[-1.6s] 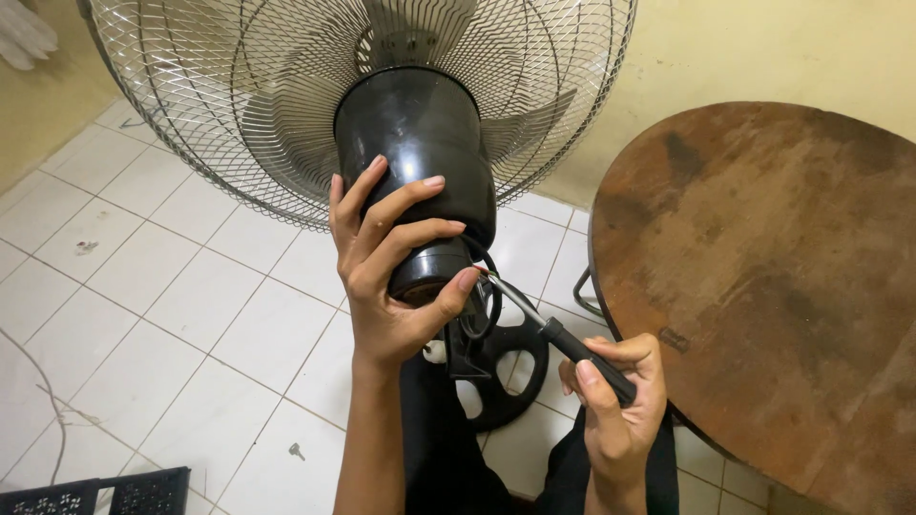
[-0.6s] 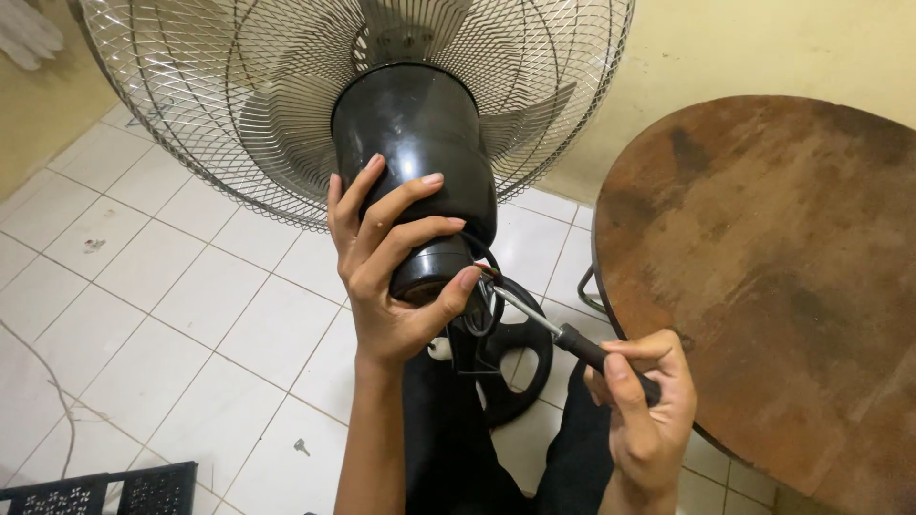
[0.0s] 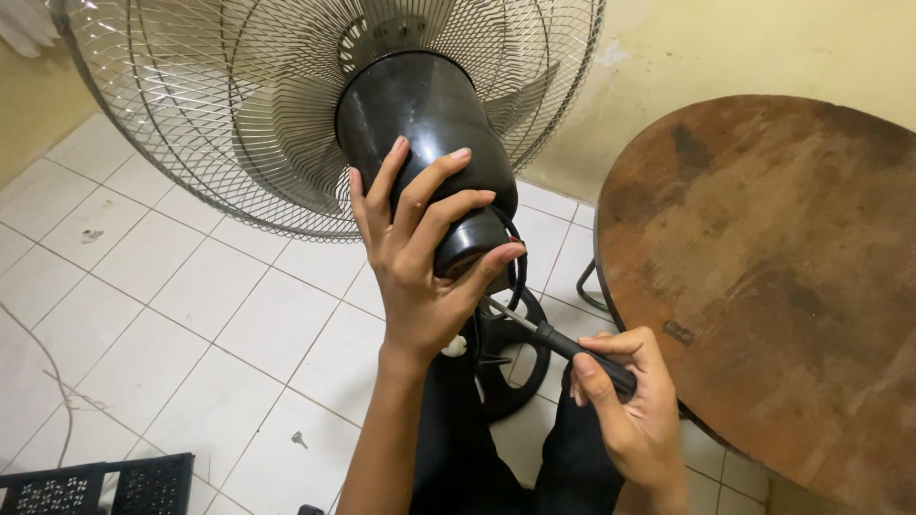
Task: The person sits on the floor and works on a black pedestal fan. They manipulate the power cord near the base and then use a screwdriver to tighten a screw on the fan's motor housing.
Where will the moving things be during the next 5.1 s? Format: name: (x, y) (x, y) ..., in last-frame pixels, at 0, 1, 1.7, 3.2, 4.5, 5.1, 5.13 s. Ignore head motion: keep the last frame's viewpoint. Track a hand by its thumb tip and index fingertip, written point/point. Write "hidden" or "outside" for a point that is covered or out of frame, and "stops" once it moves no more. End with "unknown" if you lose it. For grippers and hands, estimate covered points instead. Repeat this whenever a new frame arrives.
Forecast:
black pedestal fan: (415, 129) (434, 131) (374, 117) (398, 129) stops
black-handled screwdriver: (561, 343) (635, 332) (543, 307) (481, 260) (487, 272) stops
left hand: (526, 249)/(490, 206) (516, 262)/(510, 182) (517, 183)/(501, 112) (455, 233)/(445, 211) (480, 272)/(497, 273) (487, 275)/(499, 271) (487, 275)/(499, 271)
right hand: (583, 362)/(590, 352) (696, 342)/(670, 349) (570, 324)/(545, 298) (490, 278)/(492, 277) (486, 290)/(496, 294) stops

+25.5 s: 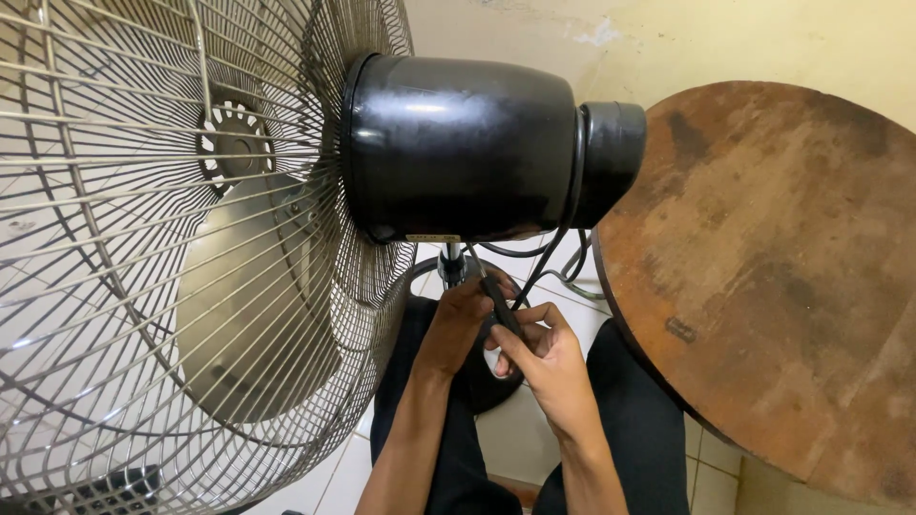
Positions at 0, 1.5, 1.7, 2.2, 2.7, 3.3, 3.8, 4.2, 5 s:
right hand: (499, 331)/(512, 323) (506, 321)/(512, 321) (504, 325)/(511, 319) (508, 321)/(512, 319) (507, 322)/(514, 316) (506, 331)/(514, 319) (519, 316)/(512, 322) (511, 323)/(513, 326) (510, 324)/(502, 327)

